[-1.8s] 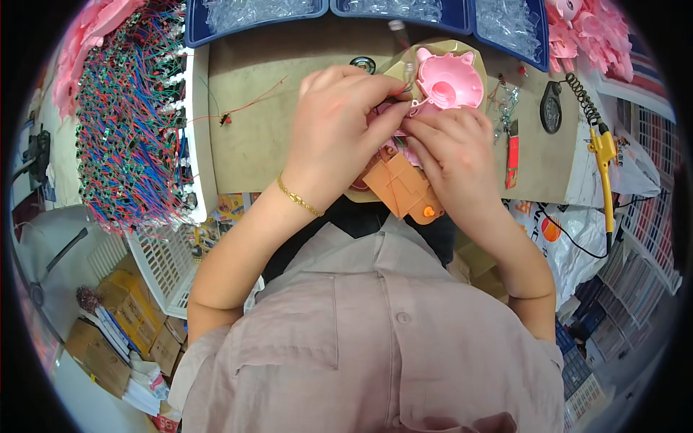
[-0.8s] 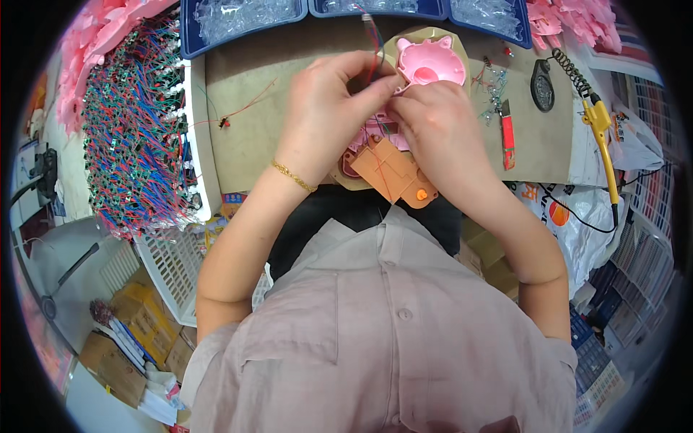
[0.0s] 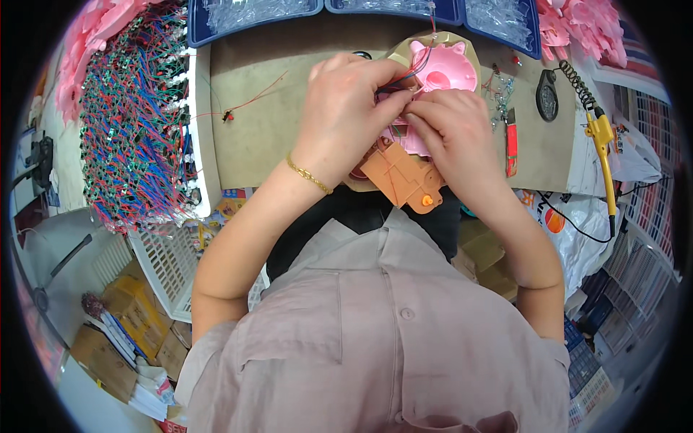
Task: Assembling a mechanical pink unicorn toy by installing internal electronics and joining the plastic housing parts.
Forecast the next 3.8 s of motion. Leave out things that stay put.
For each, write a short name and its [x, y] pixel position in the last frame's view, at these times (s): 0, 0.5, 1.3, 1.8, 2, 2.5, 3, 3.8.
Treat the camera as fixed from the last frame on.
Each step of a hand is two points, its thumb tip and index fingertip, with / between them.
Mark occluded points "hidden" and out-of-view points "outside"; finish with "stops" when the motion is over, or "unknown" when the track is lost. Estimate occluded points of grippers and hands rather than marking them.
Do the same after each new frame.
orange plastic gearbox: [402, 178] [402, 178] [404, 130] [411, 124] [421, 124] [437, 122] stops
multicolored wire harness with small circuit board: [403, 78] [391, 78] [387, 75] [387, 75] [387, 75] [388, 74] [406, 106] [401, 96]
small round black speaker: [362, 55] [362, 55] [362, 55] [362, 55] [362, 55] [362, 55] [362, 55] [451, 83]
left hand: [407, 94]/[402, 82] [404, 88]/[396, 76] [344, 149]/[351, 121] [344, 155]/[358, 113] [399, 149]/[419, 115] [382, 85]/[356, 81] [388, 126]/[404, 112] [397, 104]/[394, 94]
right hand: [416, 120]/[413, 109] [418, 132]/[415, 114] [434, 151]/[418, 101] [442, 158]/[443, 94] [445, 155]/[453, 110] [412, 34]/[397, 45] [408, 55]/[408, 33] [451, 89]/[459, 78]

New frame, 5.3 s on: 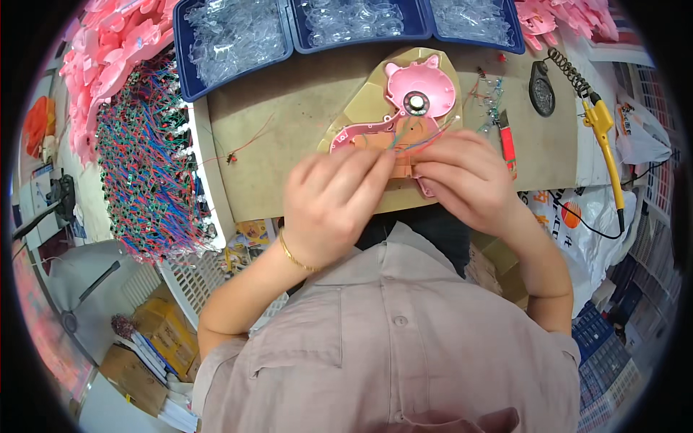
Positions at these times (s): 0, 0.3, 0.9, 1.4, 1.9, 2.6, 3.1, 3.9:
multicolored wire harness with small circuit board: [398, 145] [401, 152] [405, 135] [410, 133] [394, 140] [387, 149] stops
left hand: [372, 176]/[386, 155] [375, 177]/[388, 151] [414, 178]/[422, 163] [417, 178]/[426, 160] [381, 175]/[390, 154] [394, 194]/[409, 173] [396, 195]/[413, 172] [396, 192]/[408, 174]
right hand: [420, 188]/[416, 175] [452, 172]/[444, 150] [462, 198]/[453, 184] [464, 168]/[463, 156] [462, 173]/[466, 163] [452, 153]/[448, 139] [453, 164]/[449, 150] [451, 149]/[458, 139]

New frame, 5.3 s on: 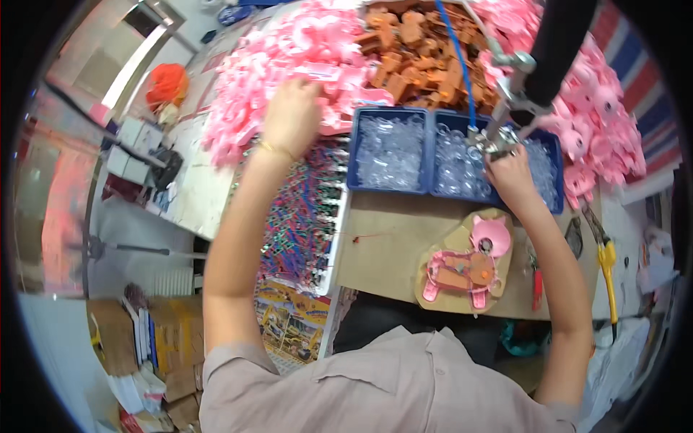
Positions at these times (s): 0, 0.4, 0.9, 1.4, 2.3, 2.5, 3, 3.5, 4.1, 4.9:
multicolored wire harness with small circuit board: [459, 268] [459, 268] [459, 268] [459, 268] [459, 268] [459, 268] [459, 268] [459, 268] [454, 258] [438, 263]
pink unicorn shell half with legs and blue linkage: hidden [278, 94] [214, 129] [427, 245] [398, 185] [386, 168] [349, 202] [401, 227] [427, 241] [435, 247]
clear plastic ring piece: hidden [529, 232] [496, 279] hidden hidden hidden [501, 285] hidden hidden hidden
left hand: [322, 114]/[325, 102] [287, 97]/[286, 93] [202, 139]/[207, 125] [379, 265]/[383, 212] [505, 192]/[530, 210] [498, 191]/[521, 204] [331, 224]/[356, 212] [394, 239]/[404, 227] [428, 263]/[425, 243] [431, 273]/[422, 258]
right hand: [486, 170]/[491, 164] [533, 242]/[535, 223] [493, 293]/[502, 277] [473, 267]/[478, 220] [475, 279]/[482, 276] [475, 278]/[483, 278] [497, 297]/[498, 287] [450, 300]/[448, 285] [459, 283]/[455, 274] [444, 269]/[448, 262]

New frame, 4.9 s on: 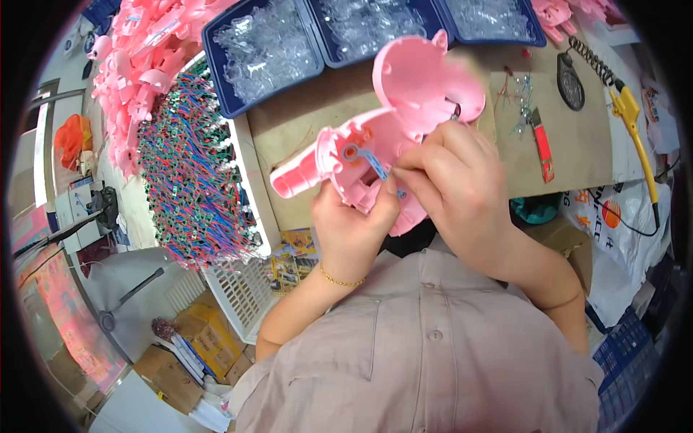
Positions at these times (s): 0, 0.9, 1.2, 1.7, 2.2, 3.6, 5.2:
pink unicorn shell half with legs and blue linkage: [384, 141] [424, 123] [450, 150] [452, 138] [436, 148] [450, 135] [459, 127]
left hand: [393, 183]/[373, 163] [378, 173]/[391, 133] [404, 168]/[420, 142] [419, 187]/[427, 156] [428, 202]/[439, 168] [428, 187]/[453, 128] [455, 174]/[447, 135]
right hand: [408, 172]/[409, 163] [529, 69]/[506, 36] [445, 171]/[428, 127] [444, 142]/[434, 122] [443, 163]/[426, 102] [481, 193]/[472, 207] unknown

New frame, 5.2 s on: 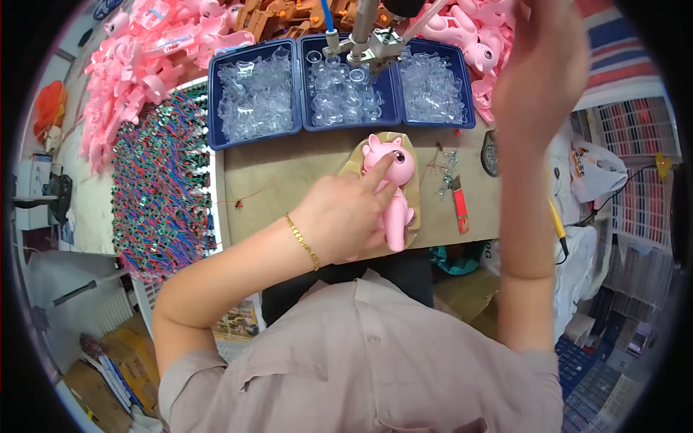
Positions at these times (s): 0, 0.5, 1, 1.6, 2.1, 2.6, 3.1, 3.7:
black and silver power screwdriver: [384, 16] [479, 55] outside outside [585, 28] outside [599, 39] [532, 42]
left hand: [386, 224]/[383, 194] [403, 217]/[394, 167] [398, 218]/[393, 162] unknown

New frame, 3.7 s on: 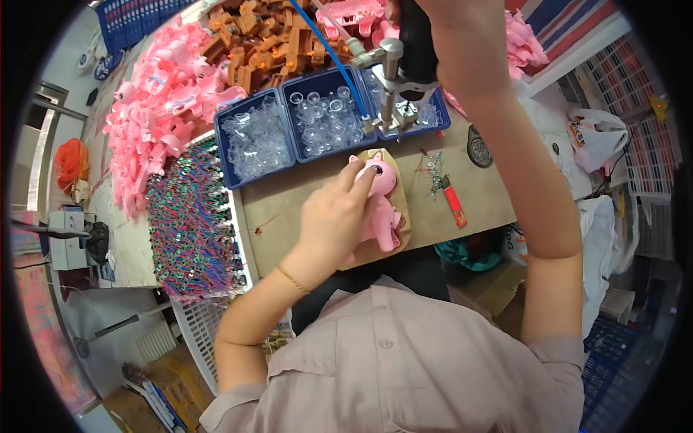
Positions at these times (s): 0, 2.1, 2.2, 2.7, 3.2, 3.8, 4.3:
black and silver power screwdriver: [412, 49] [461, 197] [456, 200] [466, 138] [363, 154] [315, 144] [291, 164]
left hand: [376, 201]/[370, 181] [370, 201]/[376, 175] [370, 204]/[380, 177] [322, 150]/[326, 131] [259, 125]/[256, 122] [234, 145]/[242, 144] [316, 264]/[316, 249]
right hand: outside [637, 130]/[549, 25] [592, 130]/[521, 41] [374, 44]/[387, 9] [288, 42]/[325, 8] [249, 112]/[286, 46] [237, 164]/[238, 115]

